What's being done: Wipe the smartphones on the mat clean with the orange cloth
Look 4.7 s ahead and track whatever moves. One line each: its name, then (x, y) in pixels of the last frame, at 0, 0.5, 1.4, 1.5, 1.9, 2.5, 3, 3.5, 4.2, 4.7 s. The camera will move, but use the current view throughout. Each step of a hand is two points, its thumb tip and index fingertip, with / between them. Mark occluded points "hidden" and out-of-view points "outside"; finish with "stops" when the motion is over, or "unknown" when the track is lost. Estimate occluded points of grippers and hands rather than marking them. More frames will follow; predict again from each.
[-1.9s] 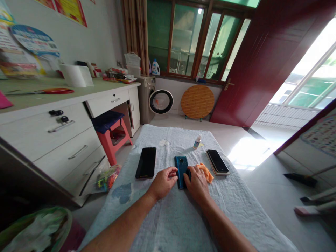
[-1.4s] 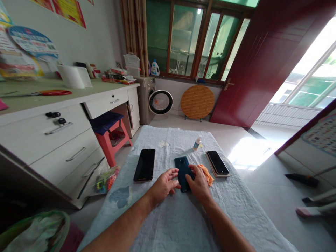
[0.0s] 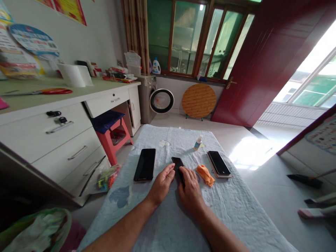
blue-backed smartphone: (180, 170) (181, 169) (184, 172) (186, 170) (215, 157) (218, 160) (218, 160) (218, 160) (221, 162) (221, 162)
left hand: (175, 170)/(176, 164) (177, 177)/(180, 168) (174, 175)/(177, 168) (173, 173)/(175, 166) (174, 175)/(177, 171) (174, 175)/(177, 172) (174, 176)/(178, 173) (174, 176)/(179, 174) (155, 166)/(144, 152) (152, 166)/(143, 153)
right hand: (183, 184)/(177, 169) (181, 181)/(177, 170) (186, 184)/(187, 165) (189, 182)/(190, 163) (213, 164)/(219, 154) (216, 164)/(223, 157) (215, 165)/(224, 157) (214, 166)/(223, 157) (205, 169)/(203, 162) (203, 169)/(200, 162)

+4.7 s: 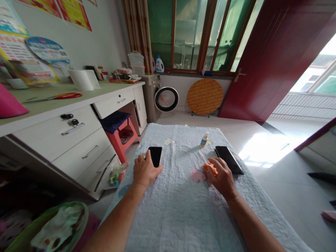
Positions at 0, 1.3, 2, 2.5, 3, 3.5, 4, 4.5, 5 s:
black smartphone: (153, 160) (178, 173) (185, 178) stops
orange cloth: (211, 169) (205, 168) (206, 170) (207, 172) (206, 173) (206, 174) (207, 169) (196, 167) (187, 172)
left hand: (158, 164)/(148, 151) (183, 181)/(177, 164) (186, 202)/(185, 171) (188, 198)/(185, 170) (188, 197)/(186, 170) (188, 198)/(185, 170) (188, 198)/(185, 171) (189, 199)/(186, 172) (188, 198)/(183, 162)
right hand: (209, 166)/(206, 160) (206, 169)/(205, 170) (205, 168)/(203, 170) (208, 165)/(208, 163) (208, 173)/(203, 171) (209, 174)/(205, 171) (208, 173)/(204, 168) (199, 170)/(194, 167) (189, 173)/(182, 167)

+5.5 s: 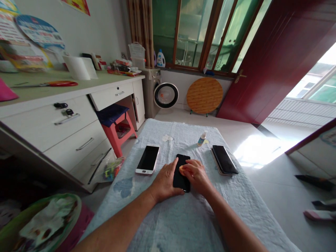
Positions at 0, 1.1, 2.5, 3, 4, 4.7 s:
orange cloth: (183, 170) (187, 171) (195, 186) (180, 184) (180, 153) (178, 156)
left hand: (183, 194)/(179, 158) (183, 193)/(181, 170) (176, 190)/(182, 171) (178, 190)/(182, 171) (177, 191)/(182, 171) (183, 191)/(181, 171)
right hand: (184, 170)/(181, 169) (187, 172)/(186, 176) (196, 187)/(195, 190) (180, 186)/(178, 186) (180, 152)/(179, 153) (179, 155)/(177, 156)

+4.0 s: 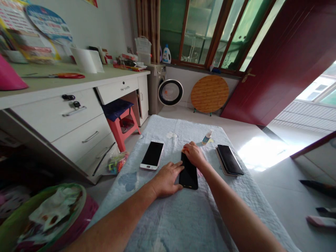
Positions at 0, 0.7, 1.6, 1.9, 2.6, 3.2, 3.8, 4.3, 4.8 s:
orange cloth: (184, 150) (182, 154) (189, 148) (182, 149) (183, 148) (195, 151) (198, 167) (201, 181) (196, 159)
right hand: (185, 149)/(184, 150) (183, 152)/(182, 154) (190, 148)/(188, 149) (183, 148)/(180, 149) (185, 149)/(181, 151) (195, 151)/(194, 154) (199, 165)/(200, 171) (199, 181)/(202, 189) (197, 158)/(197, 162)

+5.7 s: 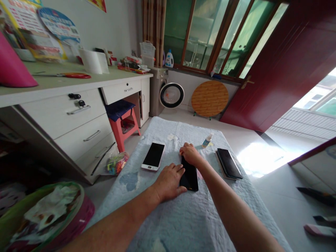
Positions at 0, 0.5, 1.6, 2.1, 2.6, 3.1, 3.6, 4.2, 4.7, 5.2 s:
orange cloth: (182, 153) (181, 162) (184, 171) (188, 155) (190, 158) (191, 183) (196, 156) (187, 166) (182, 155) (183, 163)
left hand: (186, 190)/(186, 171) (186, 190)/(185, 172) (188, 191)/(185, 177) (186, 190)/(182, 182) (187, 190)/(183, 182) (186, 189)/(182, 183) (186, 190)/(183, 183) (186, 190)/(186, 182) (188, 190)/(187, 181) (188, 189)/(183, 171)
right hand: (182, 152)/(180, 154) (181, 162)/(180, 164) (187, 170)/(182, 173) (186, 153)/(185, 155) (192, 157)/(189, 157) (196, 183)/(191, 186) (195, 156)/(193, 157) (189, 165)/(185, 168) (184, 156)/(181, 158) (182, 168)/(181, 172)

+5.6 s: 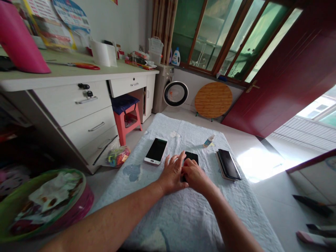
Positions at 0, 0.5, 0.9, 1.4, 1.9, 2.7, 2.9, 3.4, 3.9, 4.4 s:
orange cloth: (184, 168) (185, 179) (192, 169) (186, 177) (194, 174) (199, 175) (201, 182) (204, 161) (203, 169) (205, 186)
left hand: (188, 185)/(185, 152) (189, 186)/(188, 154) (188, 187)/(188, 155) (188, 188)/(189, 157) (188, 187)/(189, 160) (187, 187)/(190, 161) (186, 186)/(190, 162) stops
right hand: (183, 174)/(180, 178) (185, 179)/(180, 182) (193, 169)/(189, 171) (188, 179)/(184, 181) (195, 175)/(192, 176) (199, 173)/(198, 178) (200, 181)/(199, 185) (201, 159)/(200, 163) (202, 166)/(203, 176) (202, 185)/(207, 196)

